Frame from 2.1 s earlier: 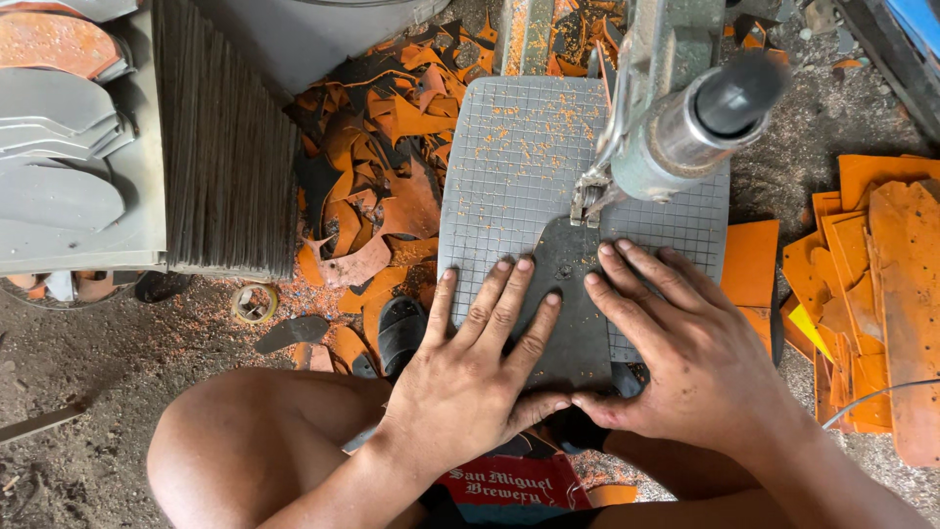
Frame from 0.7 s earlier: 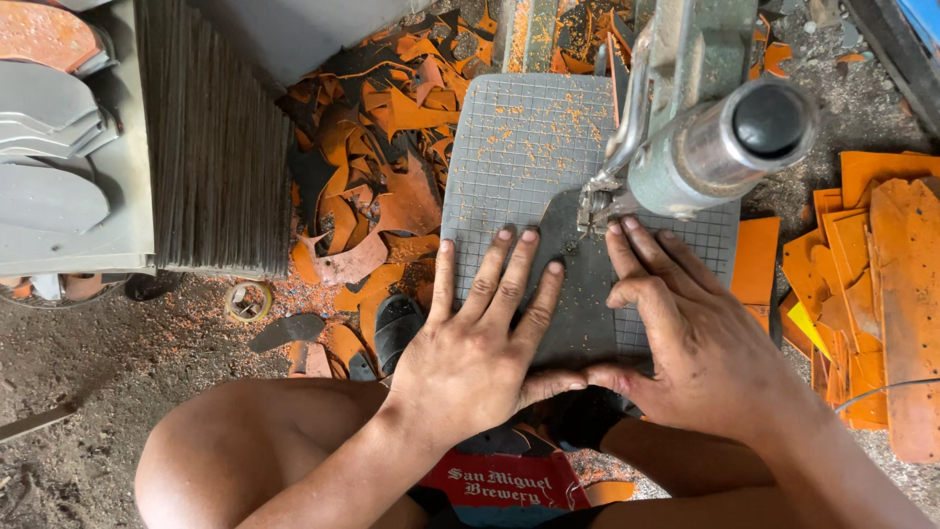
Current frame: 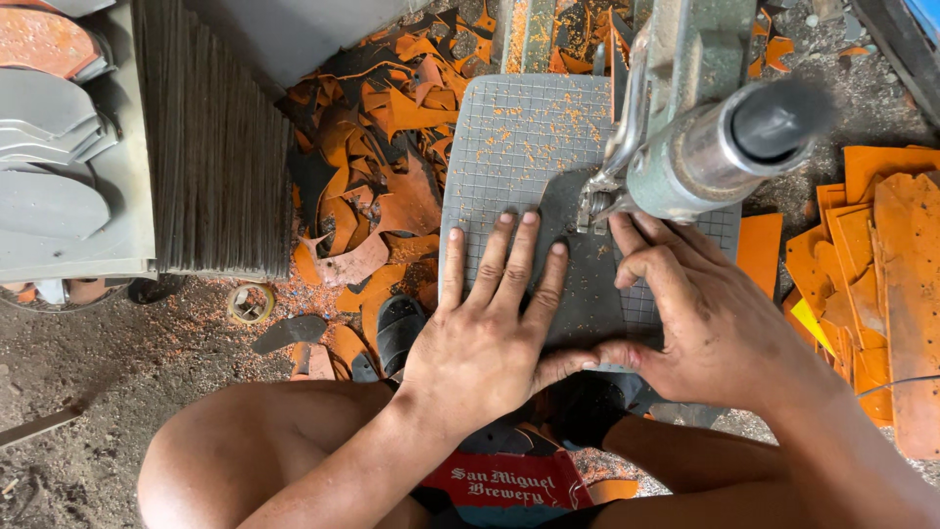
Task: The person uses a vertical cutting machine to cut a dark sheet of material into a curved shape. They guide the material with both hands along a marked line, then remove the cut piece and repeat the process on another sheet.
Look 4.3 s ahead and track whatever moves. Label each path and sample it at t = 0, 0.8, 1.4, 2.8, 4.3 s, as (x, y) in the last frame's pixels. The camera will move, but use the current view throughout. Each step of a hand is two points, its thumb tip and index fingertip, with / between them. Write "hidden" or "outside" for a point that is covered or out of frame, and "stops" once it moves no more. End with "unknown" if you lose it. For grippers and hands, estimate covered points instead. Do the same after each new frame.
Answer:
dark curved sheet with orange backing: (582, 267) (584, 253) (584, 242) (568, 227) (559, 186)
left hand: (593, 362)/(553, 247) (604, 338)/(552, 224) (614, 323)/(552, 207) (554, 336)/(519, 255) (582, 274)/(538, 212)
right hand: (597, 354)/(633, 279) (614, 331)/(644, 261) (623, 307)/(657, 253) (641, 278)/(626, 253) (628, 219)/(646, 193)

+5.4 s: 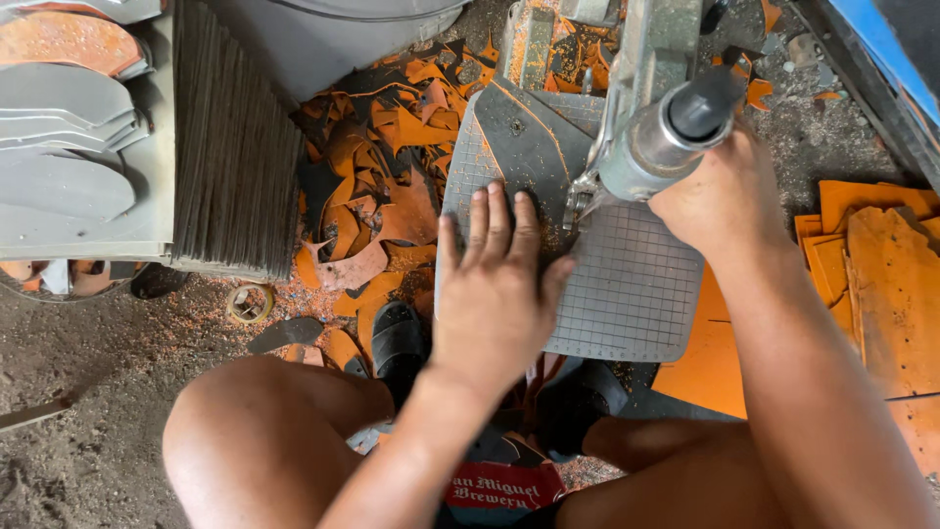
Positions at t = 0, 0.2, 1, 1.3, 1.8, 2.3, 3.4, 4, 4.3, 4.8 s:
dark curved sheet with orange backing: (540, 179) (540, 197) (539, 197) (535, 193) (530, 188) (524, 188) (536, 197) (539, 199) (535, 198) (526, 215)
left hand: (572, 255)/(521, 189) (518, 323)/(512, 223) (533, 340)/(515, 247) (541, 337)/(518, 244) (560, 332)/(525, 248) (581, 326)/(531, 251) (509, 236)/(529, 152) (506, 234)/(528, 163) (513, 241)/(523, 163) (516, 269)/(504, 193)
right hand: (652, 160)/(658, 147) (621, 194)/(635, 178) (626, 172)/(629, 154) (620, 176)/(611, 141) (608, 149)/(608, 112) (588, 140)/(599, 112) (539, 318)/(578, 277) (557, 298)/(580, 258) (571, 297)/(584, 249) (616, 279)/(596, 235)

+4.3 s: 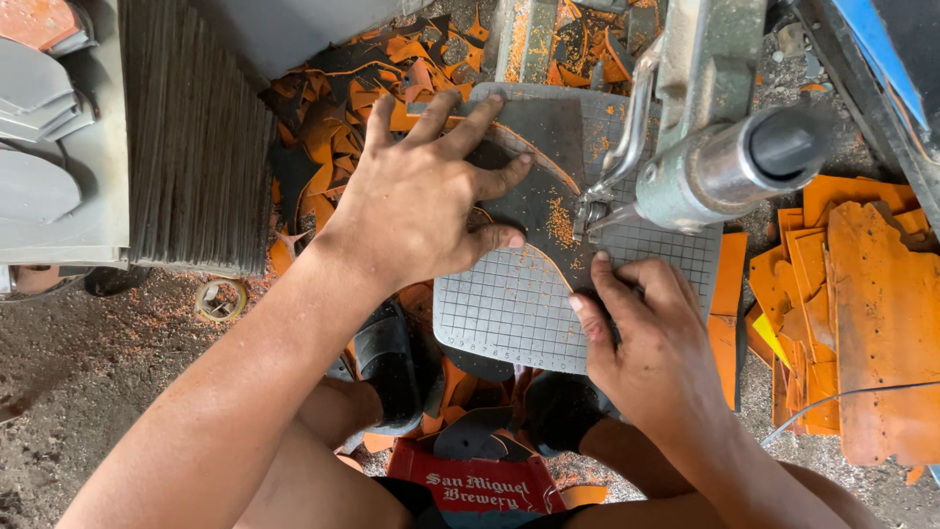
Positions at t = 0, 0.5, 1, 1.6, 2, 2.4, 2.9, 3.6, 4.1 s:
dark curved sheet with orange backing: (540, 203) (530, 221) (540, 250) (541, 246) (541, 242) (541, 232) (535, 199) (532, 280) (535, 438)
dark angular sheet offcut: hidden hidden hidden hidden hidden hidden (456, 152) (325, 72) hidden
left hand: (517, 250)/(527, 165) (520, 280)/(507, 198) (535, 307)/(515, 243) (551, 302)/(534, 247) (554, 291)/(536, 235) (549, 281)/(541, 229) (534, 247)/(469, 154) (356, 140)/(357, 180) (396, 256)/(382, 267)
right hand: (577, 309)/(592, 259) (624, 290)/(605, 244) (661, 253)/(633, 226) (671, 225)/(648, 222) (674, 212)/(670, 182) (669, 188)/(676, 174) (669, 185)/(683, 162) (533, 448)/(552, 374) (578, 470)/(560, 421)

